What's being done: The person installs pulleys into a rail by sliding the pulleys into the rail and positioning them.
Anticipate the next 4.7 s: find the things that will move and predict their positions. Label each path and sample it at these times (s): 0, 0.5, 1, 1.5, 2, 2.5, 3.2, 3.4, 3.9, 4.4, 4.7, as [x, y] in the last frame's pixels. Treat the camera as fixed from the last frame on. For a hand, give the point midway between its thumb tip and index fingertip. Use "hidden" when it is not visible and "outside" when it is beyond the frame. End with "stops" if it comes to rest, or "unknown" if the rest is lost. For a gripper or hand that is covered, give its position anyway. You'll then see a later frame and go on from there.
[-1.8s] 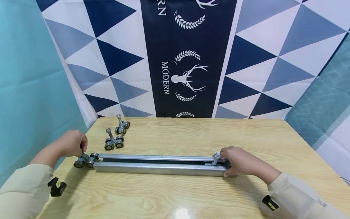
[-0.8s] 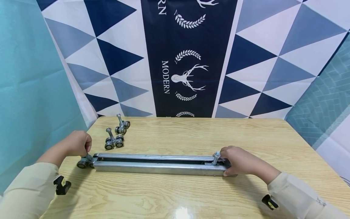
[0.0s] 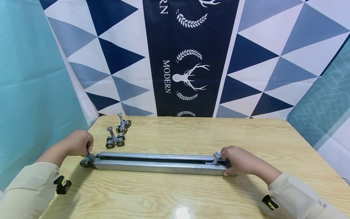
four-wheeled metal pulley with bolt: [90, 159] [95, 159] [100, 158] [100, 158] [107, 158] [112, 158] [120, 158] [123, 158] [124, 158] [127, 159] [130, 159]
left hand: [91, 152] [96, 152] [103, 153] [103, 154] [111, 153] [115, 153] [124, 153] [127, 154] [129, 153] [132, 154] [135, 154]

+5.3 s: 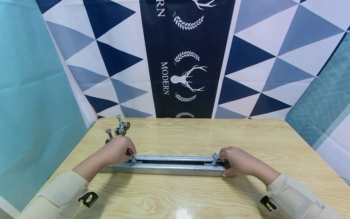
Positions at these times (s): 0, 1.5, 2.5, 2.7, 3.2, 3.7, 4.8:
four-wheeled metal pulley with bolt: [133, 161] [148, 161] [161, 161] [164, 161] [170, 162] [174, 162] [178, 162]
left hand: [139, 156] [153, 156] [167, 157] [170, 157] [176, 157] [180, 157] [186, 157]

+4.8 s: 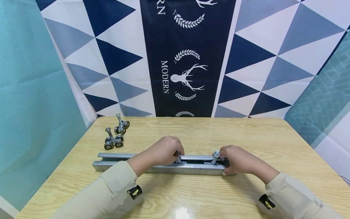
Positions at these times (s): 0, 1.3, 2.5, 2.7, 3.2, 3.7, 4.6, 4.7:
four-wheeled metal pulley with bolt: [113, 141] [113, 141] [113, 141] [113, 141] [112, 141] [113, 141] [108, 146] [106, 146]
left hand: [186, 156] [175, 153] [130, 137] [124, 134] [118, 133] [118, 131] [110, 137] [108, 137]

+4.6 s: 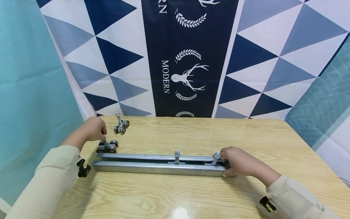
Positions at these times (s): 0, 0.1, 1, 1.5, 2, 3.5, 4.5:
four-wheeled metal pulley with bolt: [107, 146] [105, 146] [91, 149] [84, 149] hidden [94, 159] [100, 159]
left hand: [109, 137] [108, 137] [91, 140] [85, 139] unknown

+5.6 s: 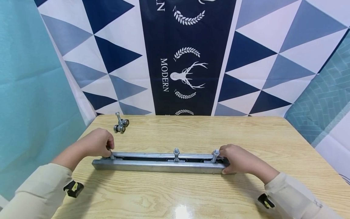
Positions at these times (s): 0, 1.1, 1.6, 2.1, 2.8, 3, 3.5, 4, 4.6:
four-wheeled metal pulley with bolt: [112, 157] [118, 157] [123, 158] [128, 158] [133, 158] [134, 158] [136, 158] stops
left hand: [115, 151] [121, 151] [126, 152] [130, 152] [136, 153] [137, 153] [139, 153] stops

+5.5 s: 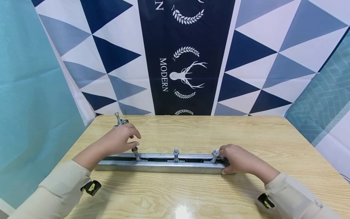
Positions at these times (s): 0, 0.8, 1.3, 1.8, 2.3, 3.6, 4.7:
four-wheeled metal pulley with bolt: [120, 122] [120, 122] [120, 122] [121, 125] [121, 124] [116, 131] [105, 142]
left hand: [145, 143] [136, 127] [132, 119] [125, 116] [122, 113] [120, 122] [111, 132]

